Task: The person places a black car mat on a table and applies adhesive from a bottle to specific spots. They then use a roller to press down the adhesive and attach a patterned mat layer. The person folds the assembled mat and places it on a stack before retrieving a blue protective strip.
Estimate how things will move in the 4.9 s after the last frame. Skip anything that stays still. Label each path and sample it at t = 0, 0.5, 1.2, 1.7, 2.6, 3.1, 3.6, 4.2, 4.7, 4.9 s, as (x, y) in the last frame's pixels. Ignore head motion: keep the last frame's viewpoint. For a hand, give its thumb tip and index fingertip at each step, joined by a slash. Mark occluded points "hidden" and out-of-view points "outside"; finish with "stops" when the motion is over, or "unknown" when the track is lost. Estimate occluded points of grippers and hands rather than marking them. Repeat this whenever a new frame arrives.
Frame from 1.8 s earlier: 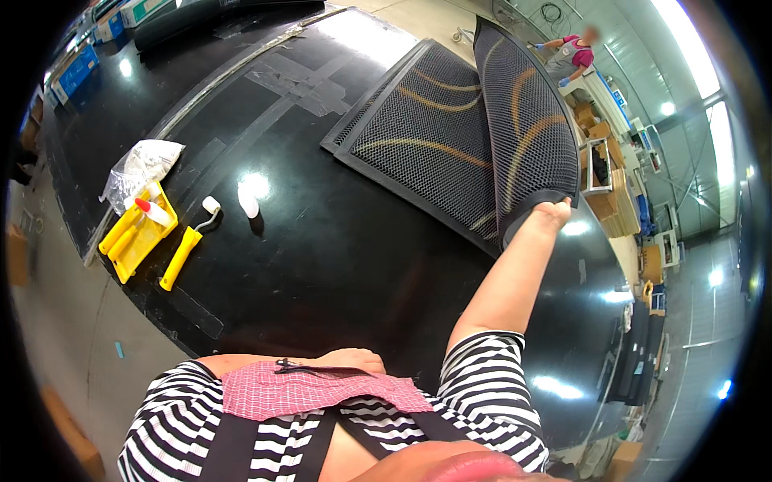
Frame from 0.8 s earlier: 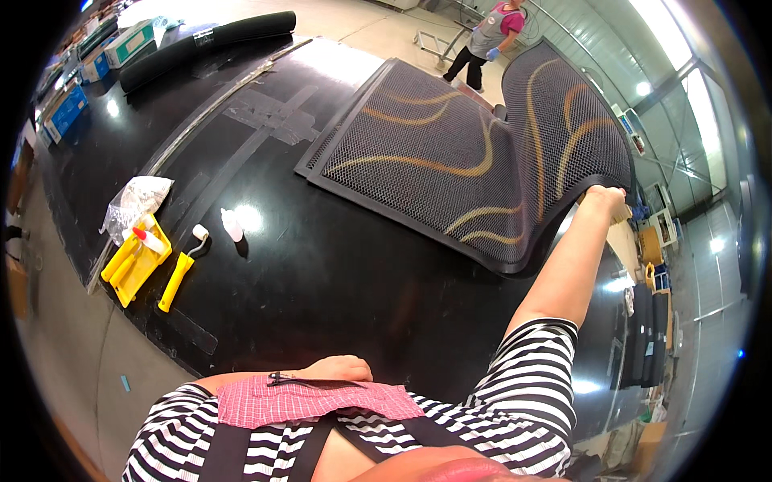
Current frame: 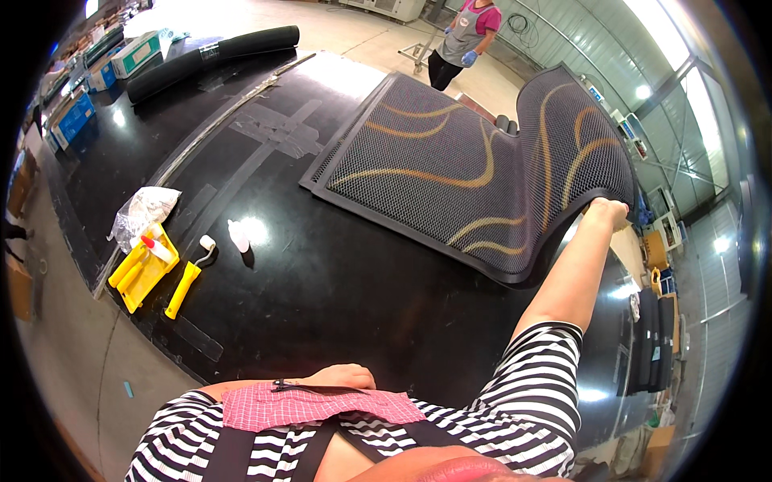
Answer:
black mesh mat with gold wavy pattern: (516, 183) (515, 185) (517, 184) (518, 185) (492, 183) (480, 192) (484, 200) stops
left hand: (367, 398)/(372, 391) (366, 398)/(372, 391) (365, 398)/(374, 391) (364, 397)/(374, 390) (363, 399)/(374, 392) (358, 398)/(370, 390) (358, 398)/(369, 390) (368, 393)/(374, 385) (398, 402)/(404, 395) (396, 404)/(401, 395)
right hand: (625, 213)/(612, 212) (624, 211)/(611, 211) (621, 206)/(604, 208) (624, 207)/(607, 209) (553, 166)/(536, 163) (376, 213)/(385, 195) (391, 310)/(396, 298) (390, 311)/(394, 297) (393, 314)/(397, 302) (391, 317)/(395, 304)

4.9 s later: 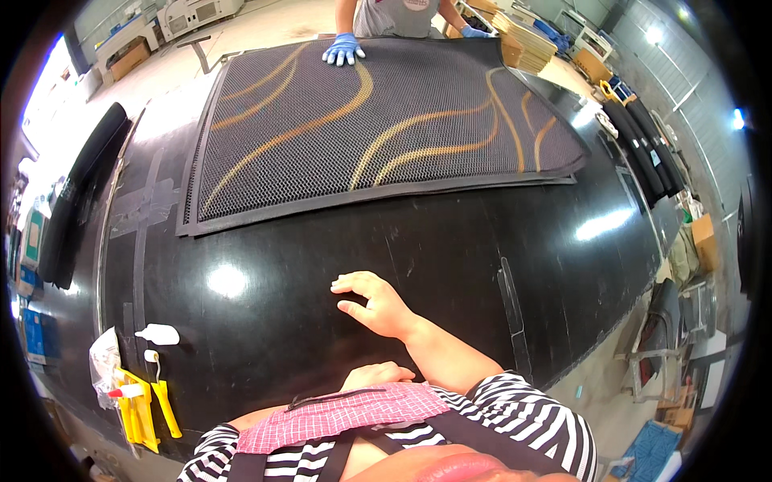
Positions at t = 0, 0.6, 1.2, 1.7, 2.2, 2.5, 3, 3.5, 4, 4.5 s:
left hand: (409, 392)/(409, 378) (409, 387)/(411, 374) (409, 386)/(412, 373) (409, 386)/(411, 372) (406, 386)/(412, 372) (408, 388)/(413, 374) (416, 386)/(417, 376) (413, 359)/(405, 352) outside outside
right hand: (341, 307)/(337, 290) (342, 307)/(337, 289) (342, 308)/(337, 290) (342, 307)/(337, 289) (341, 308)/(336, 290) (342, 308)/(338, 291) (341, 316)/(333, 292) (331, 295)/(328, 280) (340, 271)/(336, 250) (309, 416)/(310, 403)

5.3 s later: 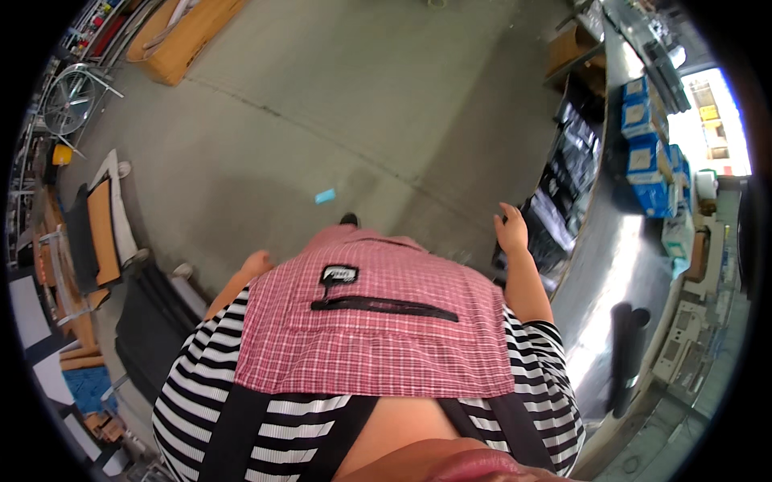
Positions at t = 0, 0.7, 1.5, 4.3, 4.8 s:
left hand: (275, 264)/(270, 257) (340, 50)/(335, 49) (388, 23)/(383, 24) unknown
right hand: (496, 217)/(503, 204) (502, 224)/(506, 229) (508, 49)/(508, 54) outside outside

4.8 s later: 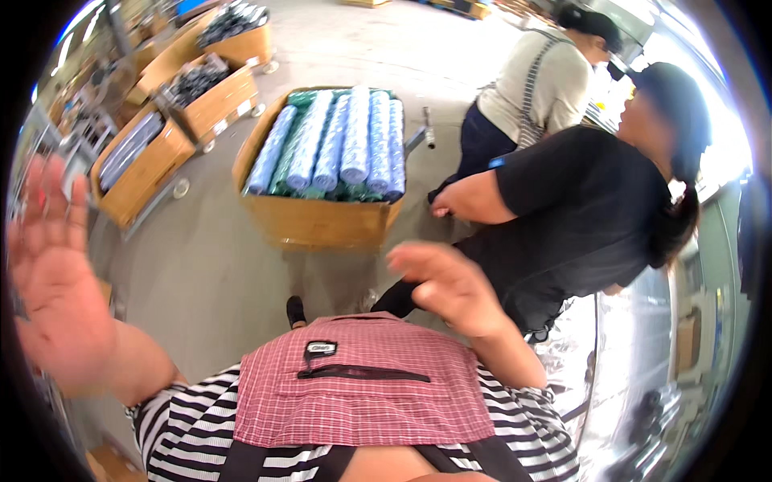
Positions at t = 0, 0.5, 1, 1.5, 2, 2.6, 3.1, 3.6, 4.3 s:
right hand: (450, 293)/(433, 247) (242, 302)/(266, 219) unknown

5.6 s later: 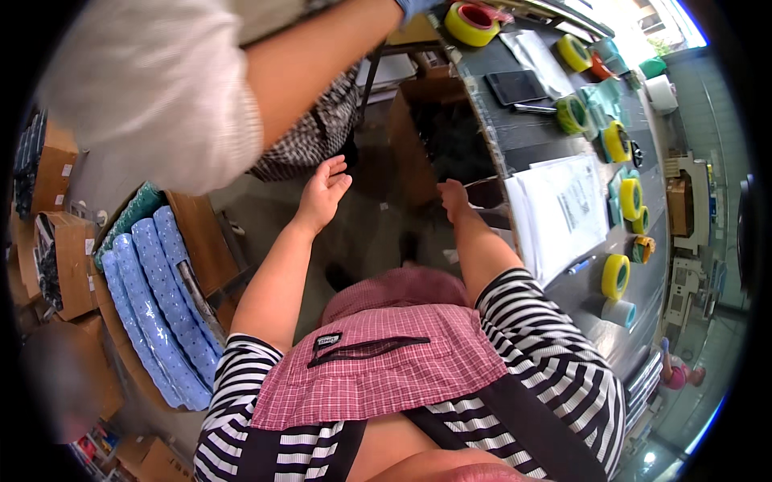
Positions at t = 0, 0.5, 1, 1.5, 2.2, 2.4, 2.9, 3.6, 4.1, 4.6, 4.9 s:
open cardboard box of plastic scraps: (444, 139) (462, 140) (460, 138) (447, 126) (368, 173) (368, 174) (360, 174) (430, 124) (425, 144) stops
light blue plastic strip: hidden hidden hidden hidden (361, 177) (365, 189) (363, 196) (421, 116) (326, 196) (238, 360) (266, 478)
left hand: (349, 180)/(344, 162) (369, 310)/(365, 303) (370, 234)/(367, 230) (355, 225)/(353, 222) (297, 208)/(295, 210) (298, 214)/(295, 214) (299, 213)/(294, 212) (414, 157)/(405, 142) (286, 217)/(316, 216) (250, 399)/(234, 360) outside/(250, 470)
right hand: (435, 184)/(440, 178) (457, 169)/(457, 168) (407, 165)/(404, 169) (427, 145)/(432, 149) (348, 200)/(343, 199) (389, 197)/(390, 198) (383, 183)/(383, 182) (418, 127)/(422, 129) (333, 273)/(331, 268) (341, 382)/(338, 384) (352, 433)/(356, 430)

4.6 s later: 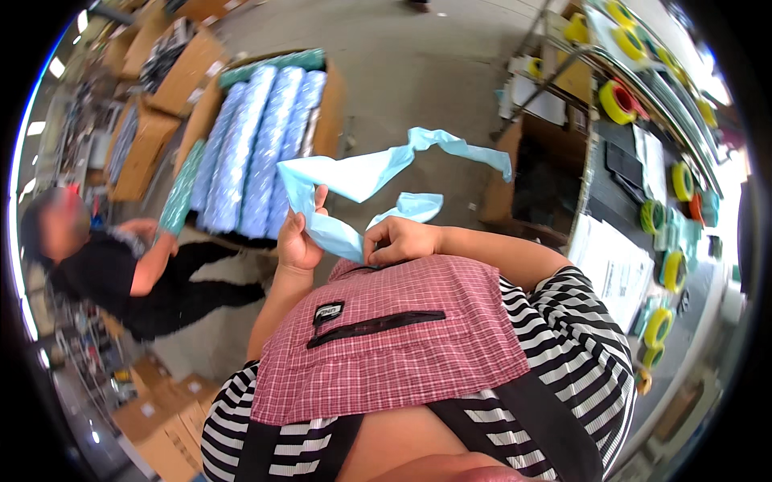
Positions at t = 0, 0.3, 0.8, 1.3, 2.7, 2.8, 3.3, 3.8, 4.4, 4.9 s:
light blue plastic strip: (326, 175) (241, 283) (245, 418) (259, 448) outside outside outside outside outside outside
left hand: (297, 216)/(309, 186) (226, 323)/(224, 281) (249, 428)/(247, 425) (271, 444)/(268, 437) outside outside outside outside outside outside
right hand: (374, 261)/(369, 263) (342, 313)/(346, 315) (286, 357)/(290, 348) (243, 434)/(237, 427) (198, 472)/(195, 469) (204, 481)/(200, 478) outside outside/(187, 477) outside outside

